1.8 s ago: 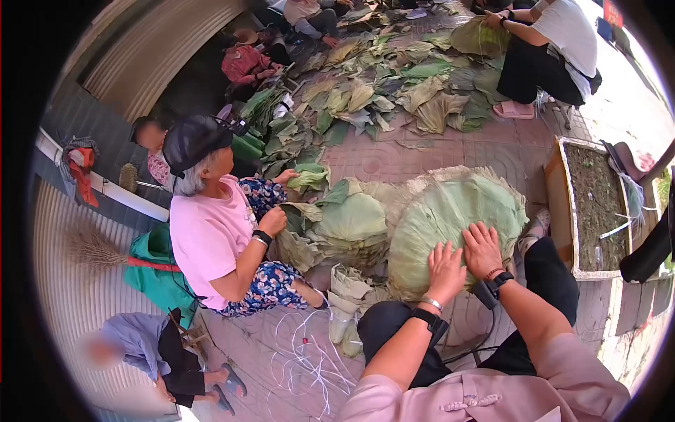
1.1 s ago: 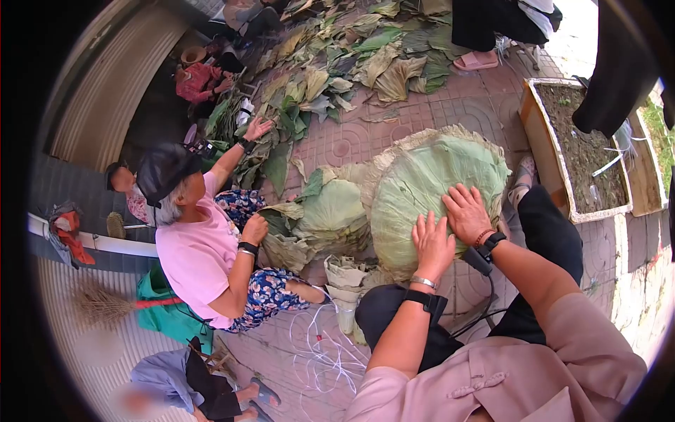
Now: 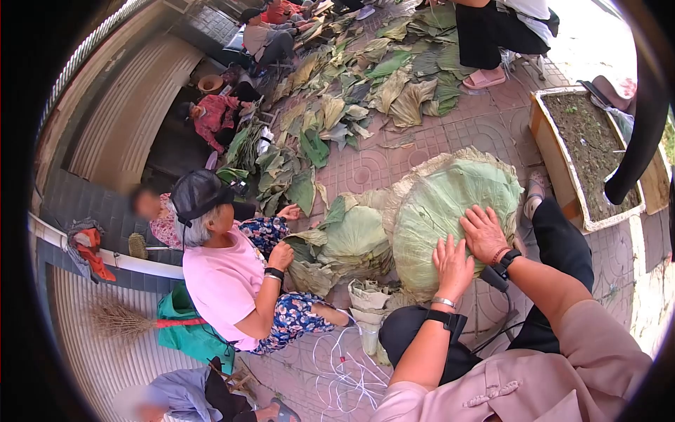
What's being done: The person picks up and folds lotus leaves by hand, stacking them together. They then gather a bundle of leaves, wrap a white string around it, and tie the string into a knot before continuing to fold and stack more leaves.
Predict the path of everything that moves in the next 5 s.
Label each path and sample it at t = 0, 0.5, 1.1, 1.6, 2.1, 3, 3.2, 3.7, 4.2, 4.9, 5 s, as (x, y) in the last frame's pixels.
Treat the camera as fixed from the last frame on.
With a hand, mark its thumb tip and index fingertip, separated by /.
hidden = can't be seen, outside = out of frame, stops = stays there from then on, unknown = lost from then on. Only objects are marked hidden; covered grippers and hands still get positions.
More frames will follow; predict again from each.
left hand: (469, 259)/(461, 240) (471, 260)/(462, 240) (471, 260)/(462, 240) (474, 261)/(462, 242) (473, 267)/(463, 252) (468, 271)/(462, 257) (467, 272)/(461, 258) (469, 274)/(463, 260) (471, 270)/(465, 257) stops

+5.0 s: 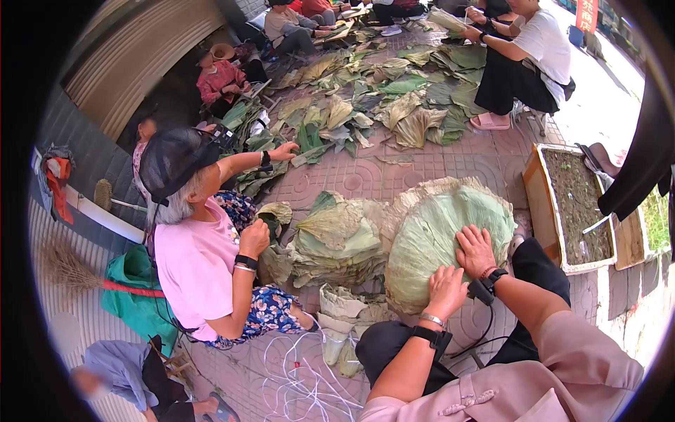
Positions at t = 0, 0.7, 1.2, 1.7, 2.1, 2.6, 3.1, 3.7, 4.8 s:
right hand: (460, 251)/(460, 234) (459, 253)/(460, 236) (459, 255)/(460, 237) (458, 256)/(459, 238) (457, 258)/(458, 240) (457, 259)/(458, 241) (456, 261)/(456, 243) (454, 263)/(455, 246) (452, 267)/(453, 249)

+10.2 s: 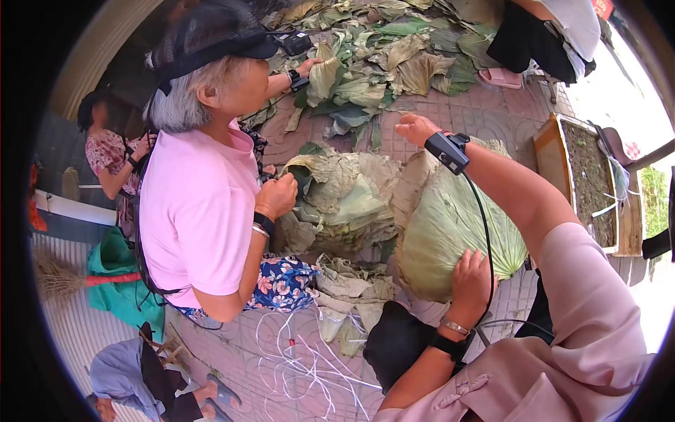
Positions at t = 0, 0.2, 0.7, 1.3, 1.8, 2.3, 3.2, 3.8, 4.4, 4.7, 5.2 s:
bunch of dried grey-green lotus leaves: hidden hidden hidden hidden hidden hidden hidden (317, 99) (443, 183) (484, 279) (458, 289)
crumpled pale green lotus leaf: hidden hidden hidden hidden hidden hidden hidden (341, 100) (504, 203) (516, 278) (487, 278)
folded green lotus leaf with pale underside: hidden hidden hidden hidden hidden hidden hidden (316, 41) (426, 44) (488, 205) (462, 211)
left hand: (495, 276)/(488, 254) (496, 274)/(488, 252) (282, 214)/(294, 211) (267, 213)/(267, 205) (264, 190)/(269, 187) (271, 192)/(281, 190) (395, 251)/(394, 230) (492, 270)/(482, 245) (449, 267)/(445, 250) (431, 271)/(474, 253) (444, 279)/(458, 263)
right hand: (393, 127)/(400, 122) (380, 123)/(390, 122) (379, 115)/(375, 116) (375, 114)/(375, 119) (381, 109)/(386, 116) (378, 118)/(382, 123) (369, 94)/(399, 78) (323, 67)/(337, 55) (471, 136)/(443, 123) (499, 247)/(486, 228) (507, 282)/(508, 252)

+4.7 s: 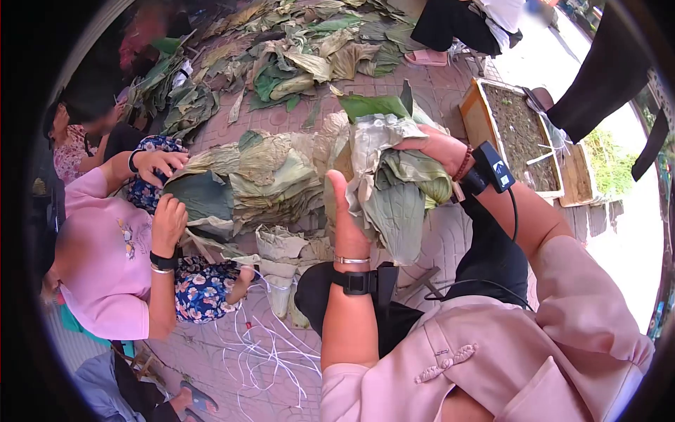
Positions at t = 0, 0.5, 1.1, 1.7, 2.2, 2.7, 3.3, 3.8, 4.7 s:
bunch of dried grey-green lotus leaves: (390, 179) (367, 196) (345, 200) (330, 202) (326, 201) (322, 206) (314, 212) (321, 218) (316, 218)
crumpled pale green lotus leaf: (424, 174) (385, 166) (429, 123) (421, 154) (393, 121) (381, 121) (384, 112) (397, 151) (391, 151)
folded green lotus leaf with pale underside: (374, 107) (352, 116) (337, 143) (313, 146) (309, 144) (302, 148) (294, 154) (296, 156) (294, 160)
left hand: (332, 172)/(375, 158) (348, 183)/(362, 170) (321, 191)/(336, 176) (298, 198)/(316, 182) (297, 196)/(311, 181) (292, 203)/(303, 187) (285, 216)/(299, 195) (286, 215)/(300, 198) (287, 216)/(294, 200)
right hand: (394, 141)/(381, 133) (404, 161)/(402, 141) (446, 121)/(442, 115) (424, 151)/(428, 144) (410, 123)/(405, 117) (393, 81)/(378, 80) (415, 73)/(407, 57) (440, 156)/(452, 134) (407, 169)/(409, 160)

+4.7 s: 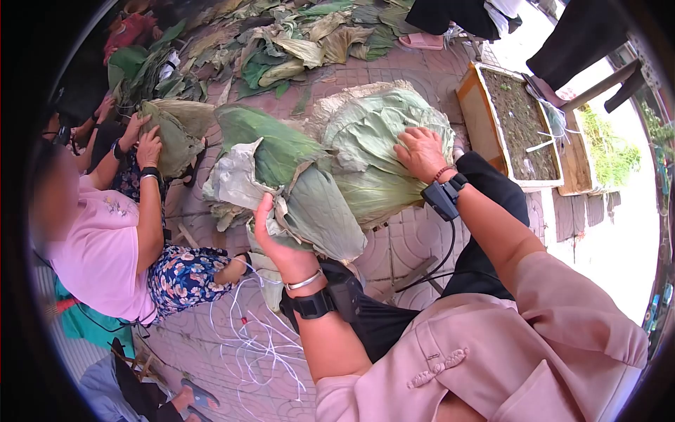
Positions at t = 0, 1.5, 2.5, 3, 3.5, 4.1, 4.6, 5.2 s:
bunch of dried grey-green lotus leaves: (295, 200) (290, 202) (306, 191) (307, 198) (300, 199) (307, 197) (312, 189) (309, 197)
crumpled pale green lotus leaf: (378, 132) (366, 152) (366, 152) (366, 152) hidden hidden hidden hidden
folded green lotus leaf with pale underside: (271, 142) (371, 64) (389, 117) (378, 101) (373, 121) (376, 127) (380, 126) (391, 123)
left hand: (265, 199)/(273, 183) (278, 214)/(278, 202) (288, 200)/(292, 186) (290, 205)/(294, 191) (288, 208)/(291, 193) (294, 207)/(294, 189) (292, 201)/(296, 194) (287, 205)/(301, 191)
right hand: (395, 151)/(397, 141) (414, 34)/(414, 40) (387, 102)/(400, 80) (413, 113)/(403, 100) (396, 149)/(395, 146) (393, 156)/(391, 150) (380, 161)/(383, 139) (351, 144)/(346, 161)

